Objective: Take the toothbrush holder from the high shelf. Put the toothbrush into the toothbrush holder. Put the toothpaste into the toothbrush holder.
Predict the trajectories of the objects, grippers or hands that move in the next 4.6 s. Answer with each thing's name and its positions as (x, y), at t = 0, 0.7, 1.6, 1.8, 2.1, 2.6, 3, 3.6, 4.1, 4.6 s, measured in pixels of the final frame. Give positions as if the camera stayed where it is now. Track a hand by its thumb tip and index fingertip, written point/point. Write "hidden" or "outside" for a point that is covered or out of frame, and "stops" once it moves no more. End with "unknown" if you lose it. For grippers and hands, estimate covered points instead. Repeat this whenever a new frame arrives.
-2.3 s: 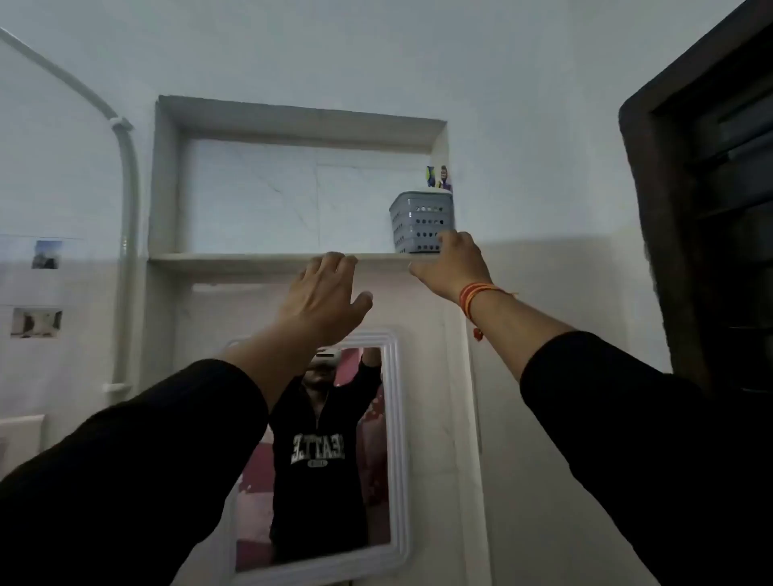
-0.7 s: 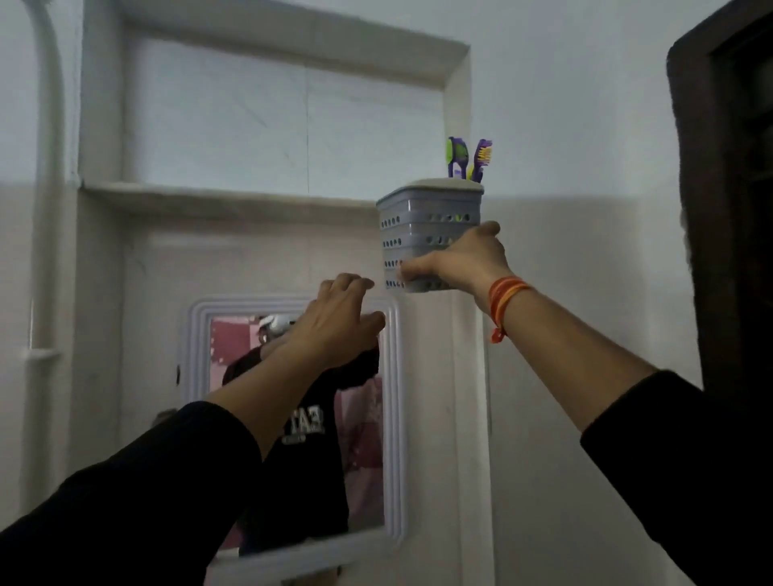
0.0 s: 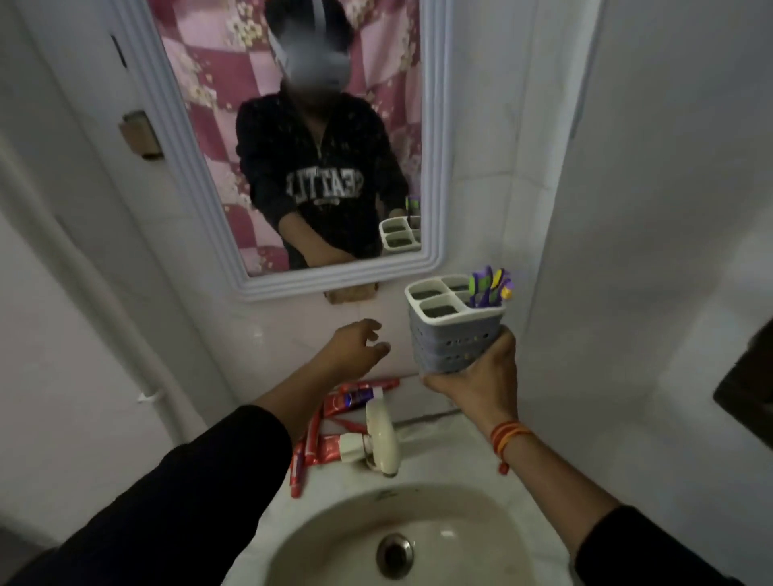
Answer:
grey toothbrush holder with brushes: (453, 324) (443, 416) (444, 420) stops
red and purple toothpaste tube: (351, 399) (378, 395) (433, 366) (447, 383) (455, 399) stops
small red toothpaste tube: (370, 384) (370, 384) (370, 384) (370, 384) (370, 384) (384, 375) (390, 386) (449, 367) (451, 392) (451, 392)
small red toothpaste tube: (350, 425) (350, 425) (350, 425) (350, 425) (350, 425) (350, 425) (350, 425) (350, 425) (350, 425) (362, 402)
left hand: (387, 345)/(377, 328) (362, 395)/(367, 388) (425, 370)/(433, 350) (451, 383)/(452, 361) (464, 375)/(459, 376) (370, 382)/(370, 376) (376, 389)/(379, 376) (443, 362)/(440, 357) (346, 407)/(367, 400) (361, 400)/(362, 395)
right hand: (421, 376)/(484, 329) (425, 472)/(469, 421) (447, 436)/(446, 432) (444, 470)/(457, 417) (446, 477)/(458, 423) (445, 478)/(455, 431) (443, 477)/(452, 434) (446, 467)/(465, 429) (442, 472)/(456, 430) (443, 470)/(456, 429)

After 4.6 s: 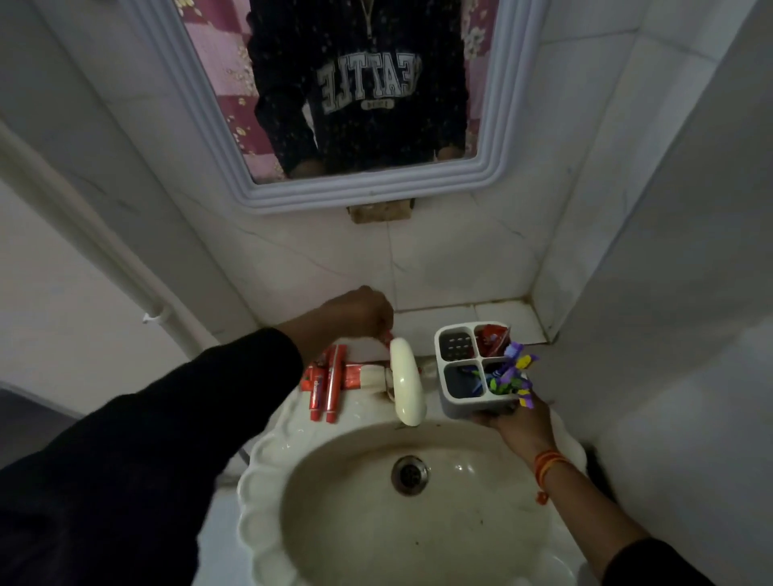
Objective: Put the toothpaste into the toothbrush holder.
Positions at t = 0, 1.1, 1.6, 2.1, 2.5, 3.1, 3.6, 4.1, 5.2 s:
small red toothpaste tube: (385, 337) (462, 347) stops
small red toothpaste tube: (335, 382) (335, 382) (334, 391) (387, 297) (451, 326) (454, 345) stops
small red toothpaste tube: (318, 389) (318, 389) (318, 389) (318, 389) (318, 389) (318, 389) (323, 398) (329, 357) (461, 386)
left hand: (384, 335)/(385, 328) (349, 356)/(356, 344) (351, 359)/(334, 347) (385, 286)/(389, 270) (454, 312)/(457, 303) (370, 328)/(353, 326) (325, 359)/(313, 355) (344, 334)/(327, 341) (462, 372)/(457, 355)
right hand: (468, 416)/(487, 374) (469, 421)/(489, 379) (467, 417)/(488, 380) (471, 419)/(486, 385) (469, 421)/(488, 383) (471, 421)/(488, 386) (471, 421)/(487, 385) (472, 422)/(487, 392) (471, 421)/(488, 384)

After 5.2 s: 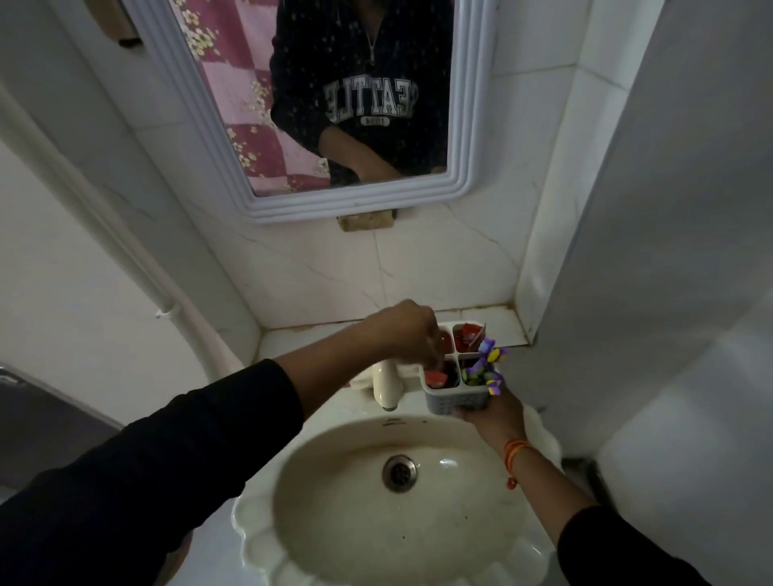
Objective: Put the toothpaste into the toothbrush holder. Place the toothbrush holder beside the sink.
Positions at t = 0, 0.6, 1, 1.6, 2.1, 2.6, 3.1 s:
grey toothbrush holder with brushes: (458, 366) (458, 366) (460, 365) (457, 366) (456, 368) (454, 367) (488, 316)
wide red toothpaste tube: hidden (341, 374) (349, 359) (429, 281) (446, 355) (436, 364) (436, 364)
left hand: (437, 362)/(435, 349) (335, 378)/(338, 358) (339, 357)/(338, 347) (425, 269)/(425, 262) (434, 349)/(440, 339) (444, 316)/(424, 331) (470, 269)/(462, 288)
right hand: (451, 414)/(470, 381) (452, 414)/(468, 382) (452, 412)/(466, 385) (450, 414)/(472, 380) (452, 413)/(468, 381) (450, 410)/(468, 373) (487, 357)/(505, 331)

